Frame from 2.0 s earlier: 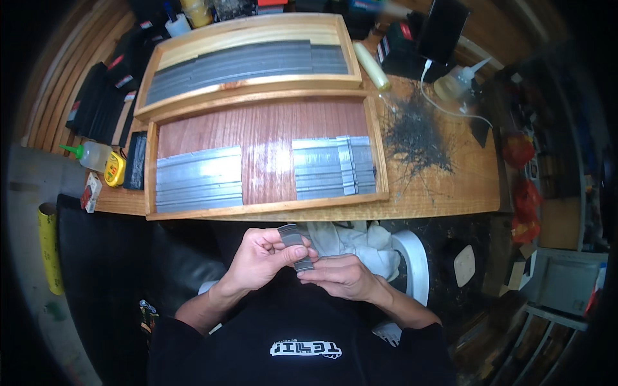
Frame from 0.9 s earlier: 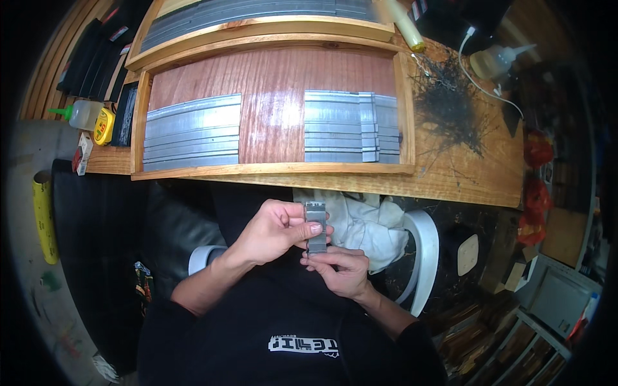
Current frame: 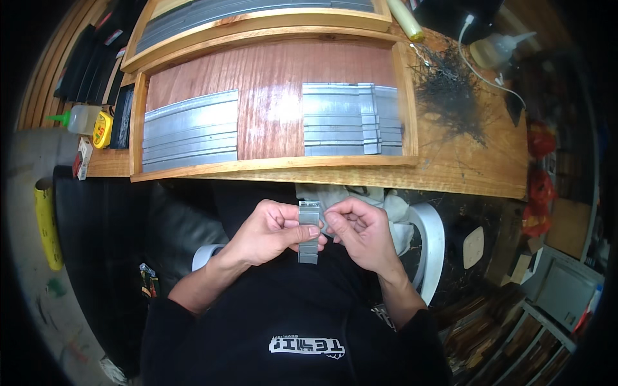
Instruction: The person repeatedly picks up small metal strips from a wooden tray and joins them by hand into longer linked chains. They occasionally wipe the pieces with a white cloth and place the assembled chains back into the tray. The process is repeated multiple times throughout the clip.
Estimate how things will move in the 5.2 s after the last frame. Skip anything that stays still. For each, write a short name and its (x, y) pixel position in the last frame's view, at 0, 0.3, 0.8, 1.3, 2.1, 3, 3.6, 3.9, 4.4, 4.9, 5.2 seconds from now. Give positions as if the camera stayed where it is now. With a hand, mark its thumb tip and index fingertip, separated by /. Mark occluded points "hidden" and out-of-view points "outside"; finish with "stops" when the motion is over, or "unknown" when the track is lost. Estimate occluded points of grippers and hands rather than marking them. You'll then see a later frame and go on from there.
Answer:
stack of gray metal strips: (309, 232) (305, 234) (303, 235) (302, 240) (304, 245) (308, 245) (298, 226) (288, 218) (272, 212) (305, 221) (315, 214)
left hand: (317, 230)/(325, 223) (313, 232)/(323, 224) (311, 232)/(321, 213) (311, 238)/(320, 208) (314, 242)/(323, 225) (318, 244)/(327, 231) (305, 222)/(310, 211) (291, 212)/(291, 198) (269, 202)/(271, 189) (308, 215)/(314, 207) (322, 210)/(327, 202)
right hand: (329, 216)/(327, 216) (319, 218)/(317, 218) (333, 211)/(332, 213) (329, 216)/(332, 213) (322, 220)/(327, 214) (319, 227)/(328, 220) (327, 223)/(326, 219) (309, 220)/(307, 212) (308, 231)/(306, 219) (320, 259)/(318, 249) (310, 256)/(310, 243)

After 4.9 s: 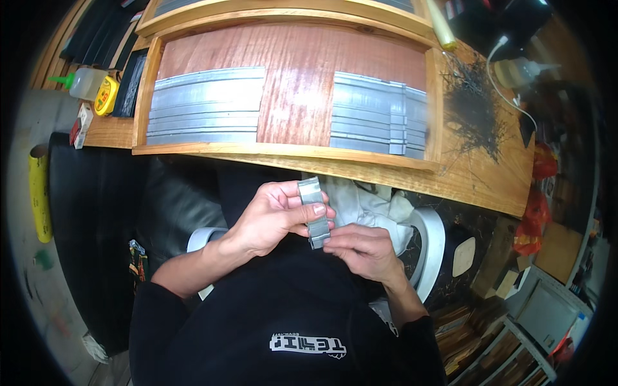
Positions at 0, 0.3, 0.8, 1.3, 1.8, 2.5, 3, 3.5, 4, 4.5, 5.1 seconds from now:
stack of gray metal strips: (315, 213) (326, 207) (320, 206) (319, 226) (318, 209) (317, 220) (313, 211) (312, 230) (311, 234) (311, 236) (313, 214)
left hand: (320, 208)/(327, 200) (335, 204)/(339, 196) (328, 202)/(332, 203) (327, 228)/(330, 227) (327, 201)/(334, 200) (325, 220)/(331, 217) (321, 203)/(329, 201) (322, 225)/(330, 219) (320, 231)/(329, 223) (321, 233)/(329, 225) (324, 208)/(332, 202)
right hand: (325, 254)/(325, 243) (315, 249)/(317, 236) (305, 245)/(306, 236) (323, 203)/(320, 198) (326, 191)/(317, 189) (322, 196)/(313, 197) (320, 192)/(311, 188) (324, 213)/(322, 192) (321, 220)/(323, 202) (322, 221)/(325, 204) (323, 201)/(317, 187)

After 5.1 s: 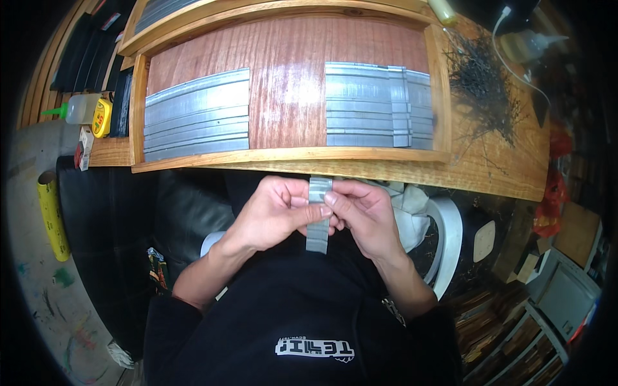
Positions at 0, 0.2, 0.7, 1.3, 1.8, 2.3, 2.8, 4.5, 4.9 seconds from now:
stack of gray metal strips: (319, 215) (317, 212) (317, 211) (315, 212) (315, 230) (315, 231) stops
left hand: (329, 209)/(338, 202) (328, 204)/(337, 199) (326, 204)/(336, 196) (325, 206)/(335, 195) (327, 223)/(334, 216) (326, 225)/(333, 216) stops
right hand: (328, 201)/(322, 186) (325, 189)/(318, 181) (324, 194)/(320, 180) (319, 230)/(326, 180) (327, 210)/(327, 189) (327, 211)/(328, 193) (327, 211)/(328, 196) (328, 212)/(326, 212) (327, 209)/(328, 209)

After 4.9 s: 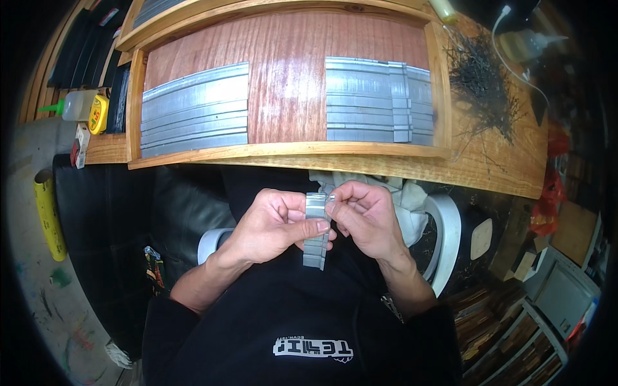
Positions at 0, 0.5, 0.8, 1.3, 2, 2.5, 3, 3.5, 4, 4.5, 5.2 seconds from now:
stack of gray metal strips: (316, 231) (313, 219) (325, 228) (327, 221) (329, 187) (340, 218) (336, 187) (320, 233) (318, 210) (321, 231) (322, 232)
narrow gray metal strip: hidden (493, 168) (344, 234) hidden hidden hidden hidden hidden hidden hidden hidden
left hand: (327, 224)/(335, 214) (322, 214)/(327, 207) (335, 223)/(343, 216) (338, 214)/(346, 207) (334, 181)/(357, 171) (338, 201)/(354, 186) (333, 185)/(354, 169) (331, 228)/(338, 221) (329, 206)/(336, 203) (330, 229)/(338, 222) (328, 231)/(338, 223)
right hand: (327, 204)/(328, 205) (514, 156)/(512, 162) (350, 210)/(348, 212) (335, 200)/(330, 196) (332, 202)/(333, 183) (339, 212)/(346, 197) (337, 193)/(344, 176) (324, 213)/(320, 202) (326, 191)/(317, 186) (320, 210)/(314, 201) (319, 213)/(315, 205)

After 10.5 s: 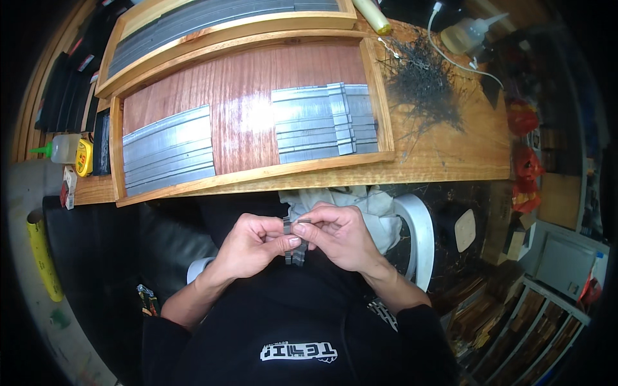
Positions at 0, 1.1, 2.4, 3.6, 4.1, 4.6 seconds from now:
stack of gray metal strips: (295, 241) (288, 234) (289, 223) (283, 225) (285, 225) (287, 233)
left hand: (298, 240)/(301, 241) (292, 229)/(298, 221) (296, 218)/(302, 214) (289, 216)/(297, 214) (291, 218)/(299, 214) (295, 228)/(302, 223)
right hand: (297, 232)/(293, 227) (418, 192)/(415, 176) (297, 207)/(288, 201) (289, 206)/(280, 202) (289, 205)/(283, 203) (291, 217)/(285, 214)

